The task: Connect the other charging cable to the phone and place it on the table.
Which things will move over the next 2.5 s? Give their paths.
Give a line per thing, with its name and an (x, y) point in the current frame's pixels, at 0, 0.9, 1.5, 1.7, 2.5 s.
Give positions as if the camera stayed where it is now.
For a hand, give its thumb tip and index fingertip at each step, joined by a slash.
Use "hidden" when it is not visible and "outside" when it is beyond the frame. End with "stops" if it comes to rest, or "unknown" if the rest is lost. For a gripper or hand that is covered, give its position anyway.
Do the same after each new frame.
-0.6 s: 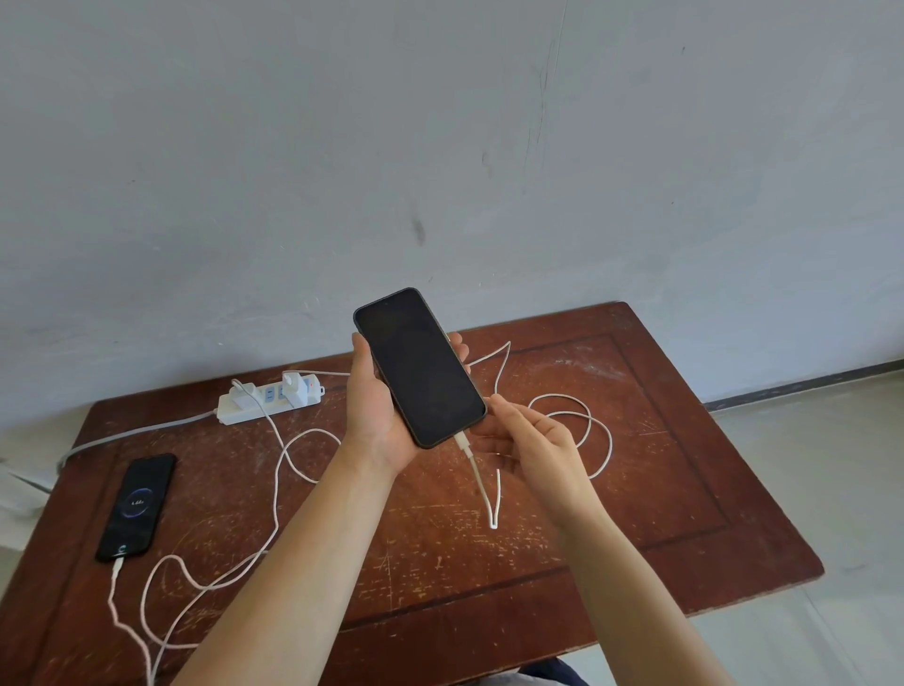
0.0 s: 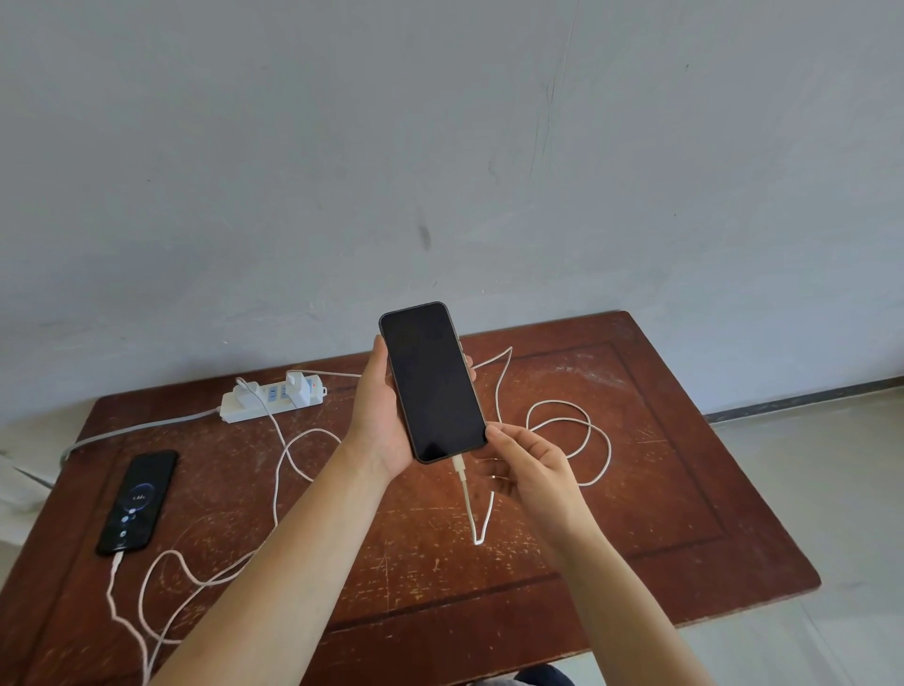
black smartphone: (432, 382) (428, 402) (420, 465) (421, 478) (435, 485)
white charging cable: (490, 502) (490, 514) (484, 488) (484, 492) (526, 500)
left hand: (385, 331)/(447, 345) (396, 370)/(435, 378) (391, 442)/(414, 448) (395, 450)/(413, 462) (413, 458)/(426, 474)
right hand: (490, 429)/(473, 430) (482, 448)/(466, 449) (485, 553)/(499, 536) (465, 538)/(488, 535) (527, 522)/(531, 519)

